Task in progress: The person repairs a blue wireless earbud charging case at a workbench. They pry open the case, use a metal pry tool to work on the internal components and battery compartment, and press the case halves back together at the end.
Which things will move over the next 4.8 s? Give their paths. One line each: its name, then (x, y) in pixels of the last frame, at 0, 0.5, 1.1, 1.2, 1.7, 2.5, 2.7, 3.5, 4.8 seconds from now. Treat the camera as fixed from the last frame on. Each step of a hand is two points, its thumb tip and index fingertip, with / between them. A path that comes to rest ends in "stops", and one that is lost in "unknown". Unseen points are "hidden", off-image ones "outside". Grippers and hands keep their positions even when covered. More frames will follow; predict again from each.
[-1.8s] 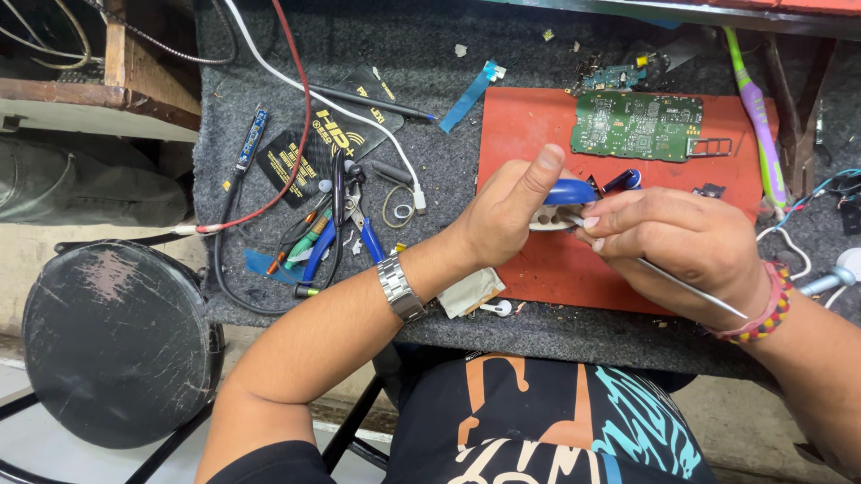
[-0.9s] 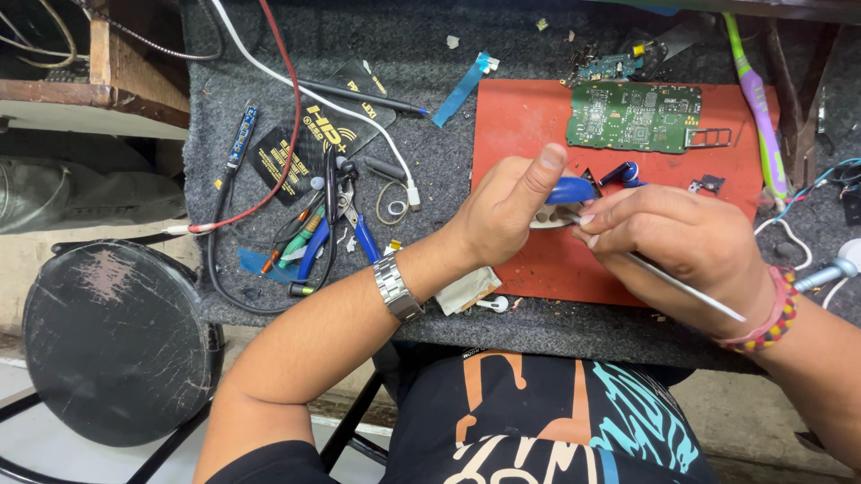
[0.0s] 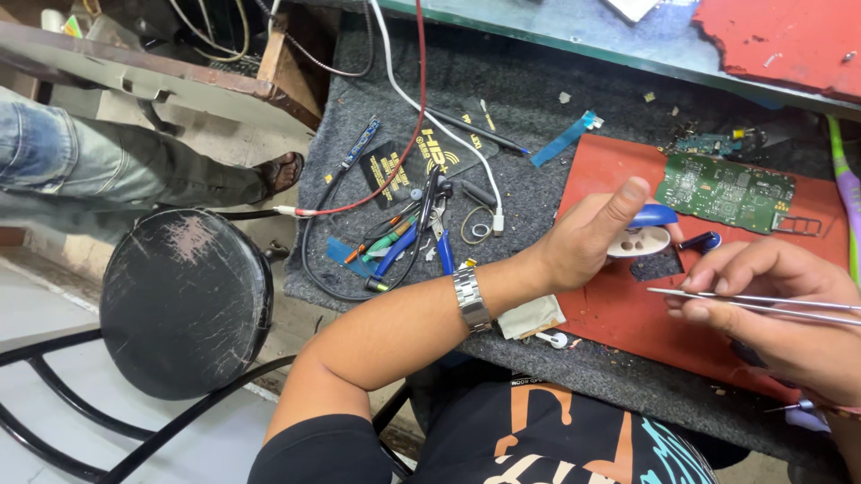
blue earbud charging case: (644, 229) (639, 219) (635, 223) (638, 237) (642, 256) (654, 262) (655, 266) (658, 273) (632, 257)
metal tweezers: (760, 304) (697, 284) (819, 317) (833, 297) (767, 309) (697, 342) (698, 348) (722, 335) (784, 335)
left hand: (632, 184)/(673, 239) (668, 235)/(679, 232) (660, 236)/(676, 237) (647, 225)/(672, 243) (636, 227)/(663, 266) (649, 241)/(654, 272) (651, 243)/(649, 278) (665, 242)/(655, 278) (631, 213)/(655, 260)
right hand: (699, 306)/(722, 293) (685, 319)/(675, 269) (795, 325)/(744, 276) (808, 314)/(757, 263) (710, 309)/(712, 287) (665, 321)/(667, 314) (673, 329)/(668, 319) (684, 329)/(677, 315) (705, 334)/(725, 328)

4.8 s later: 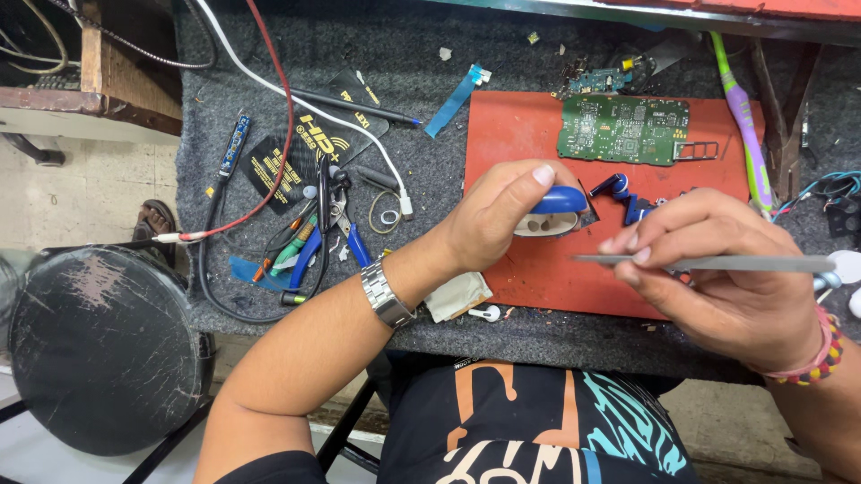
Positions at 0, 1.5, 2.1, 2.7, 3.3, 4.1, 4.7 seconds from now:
blue earbud charging case: (554, 211) (581, 206) (563, 192) (559, 202) (577, 203) (578, 194) (577, 194)
metal tweezers: (702, 262) (651, 267) (655, 245) (645, 267) (630, 275) (625, 290) (621, 295)
left hand: (544, 168)/(578, 209) (570, 185)/(586, 205) (576, 195)/(589, 183) (558, 183)/(583, 205) (572, 199)/(585, 210) (571, 189)/(587, 203) (570, 188)/(585, 202)
right hand: (633, 275)/(648, 267) (588, 257)/(598, 253) (598, 242)/(599, 233) (597, 261)/(623, 247) (583, 269)/(597, 264) (587, 267)/(590, 270) (586, 271)/(591, 271)

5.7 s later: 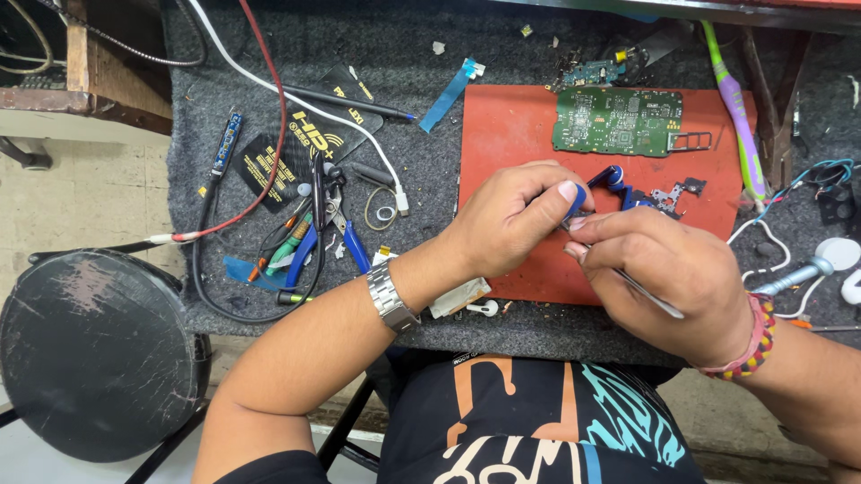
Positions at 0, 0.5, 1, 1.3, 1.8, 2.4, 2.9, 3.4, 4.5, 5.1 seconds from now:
blue earbud charging case: (576, 200) (574, 202) (569, 199) (560, 193) (547, 200) (545, 203) (566, 197) (573, 224) (562, 208) (563, 205)
metal tweezers: (628, 278) (647, 242) (652, 232) (641, 250) (634, 249) (620, 261) (642, 247) (650, 274) (632, 265) (619, 265)
left hand: (570, 189)/(583, 209) (568, 189)/(580, 209) (565, 190)/(579, 204) (561, 187)/(580, 180) (550, 227)/(566, 155) (558, 228)/(563, 147) (574, 199)/(590, 141) (581, 175)/(616, 185) (545, 151)/(589, 171) (544, 152)/(589, 171)
right hand: (587, 259)/(597, 259) (592, 241)/(611, 239) (593, 234)/(614, 232) (589, 240)/(612, 239) (585, 240)/(612, 238) (580, 244)/(597, 244) (597, 236)/(616, 231) (597, 255)/(619, 259) (587, 247)/(620, 251) (577, 244)/(601, 251)

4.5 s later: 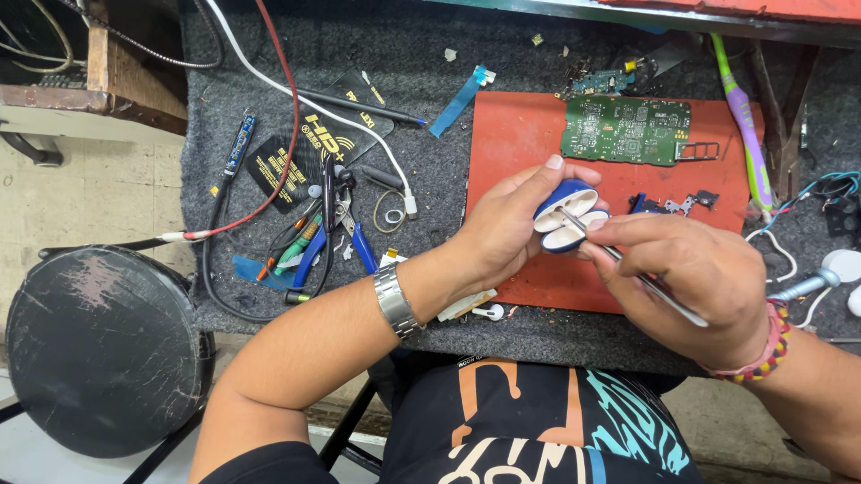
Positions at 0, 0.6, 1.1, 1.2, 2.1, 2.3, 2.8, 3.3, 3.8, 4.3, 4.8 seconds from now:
blue earbud charging case: (568, 215) (569, 212) (567, 210) (567, 211) (575, 205) (574, 209) (566, 186) (546, 198) (543, 209) (544, 207) (552, 202)
metal tweezers: (638, 273) (625, 272) (624, 268) (628, 263) (628, 268) (640, 258) (646, 243) (620, 269) (607, 272) (600, 266) (592, 277)
left hand: (552, 158)/(595, 179) (551, 159)/(595, 178) (550, 154)/(594, 176) (550, 155)/(594, 177) (551, 164)/(587, 171) (559, 168)/(591, 171) (550, 156)/(578, 146) (526, 166)/(550, 167) (526, 166)/(551, 177) (528, 163)/(560, 177) (531, 157)/(567, 177)
right hand: (592, 254)/(625, 258) (582, 251)/(607, 258) (582, 254)/(608, 259) (583, 252)/(616, 252) (594, 249)/(614, 258) (602, 245)/(628, 249) (604, 239)/(638, 240) (580, 261)/(618, 265) (569, 263)/(600, 266) (564, 261)/(589, 256) (566, 267)/(577, 267)

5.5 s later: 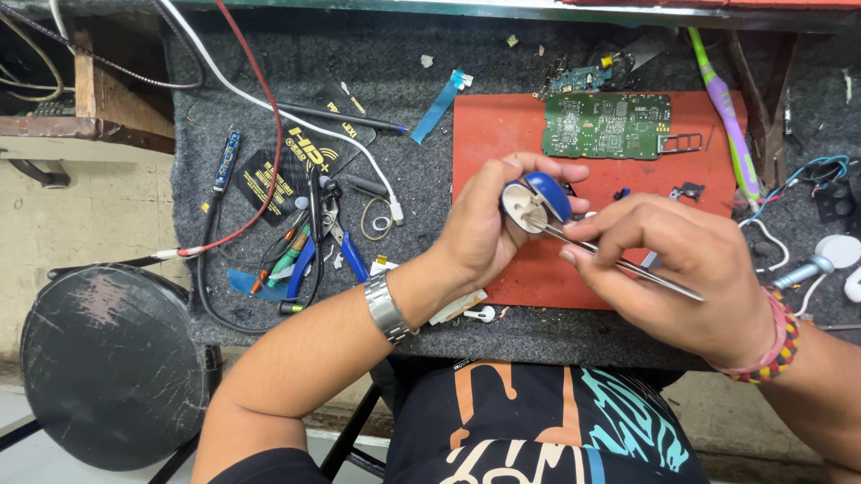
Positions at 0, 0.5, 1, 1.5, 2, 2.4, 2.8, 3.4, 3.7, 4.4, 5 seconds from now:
metal tweezers: (619, 262) (598, 276) (597, 267) (604, 260) (606, 259) (605, 261) (602, 264) (599, 267) stops
right hand: (581, 260)/(610, 259) (560, 268)/(589, 272) (556, 257)/(586, 258) (561, 255)/(590, 256) (562, 256)/(593, 254) (563, 258)/(590, 256) (562, 261)/(590, 259) (559, 263)/(587, 262) (558, 263)/(583, 264) (561, 267)/(594, 272) (556, 259)/(584, 264)

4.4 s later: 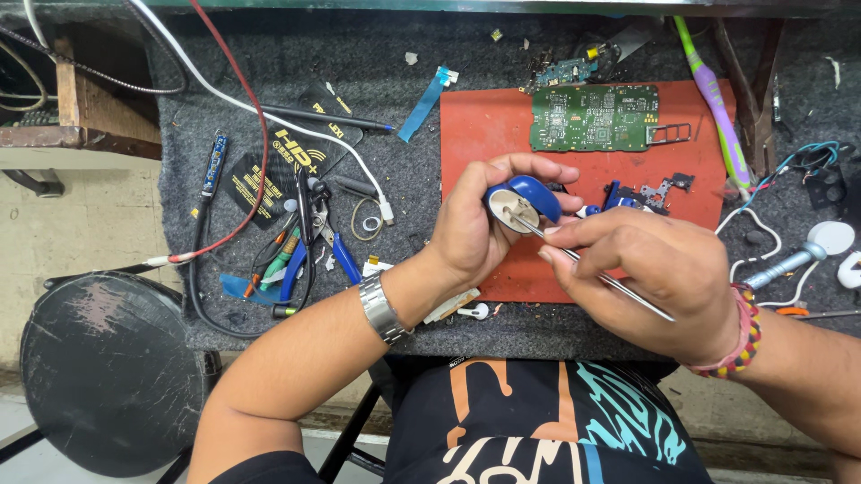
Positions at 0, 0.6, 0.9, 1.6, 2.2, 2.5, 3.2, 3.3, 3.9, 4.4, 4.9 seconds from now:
blue earbud charging case: (522, 204) (536, 205) (537, 205) (530, 196) (506, 163) (511, 164) (530, 177) (533, 179) (541, 189) stops
metal tweezers: (592, 268) (588, 266) (594, 261) (628, 254) (645, 246) (610, 207) (651, 218) (650, 222) (611, 231) (617, 233) (631, 211)
blue wireless earbud: (589, 212) (589, 212) (589, 212) (589, 212) (589, 212) (592, 213) (599, 211) (587, 215) (550, 216) (550, 211) (545, 202)
left hand: (501, 164)/(553, 169) (506, 163)/(560, 172) (510, 167)/(562, 174) (503, 158)/(554, 162) (465, 115)/(515, 134) (469, 113)/(524, 138) (491, 128)/(547, 137) (496, 132)/(550, 142) (510, 148)/(562, 139) (509, 150)/(559, 136) (506, 143)/(561, 135)
right hand: (554, 262)/(586, 266) (549, 254)/(577, 258) (554, 253)/(582, 256) (577, 248)/(607, 250) (640, 187)/(611, 178) (584, 231)/(597, 202) (593, 223)/(600, 198) (586, 230)/(597, 205) (559, 228)/(579, 203) (556, 225)/(577, 202) (552, 230)/(559, 207)

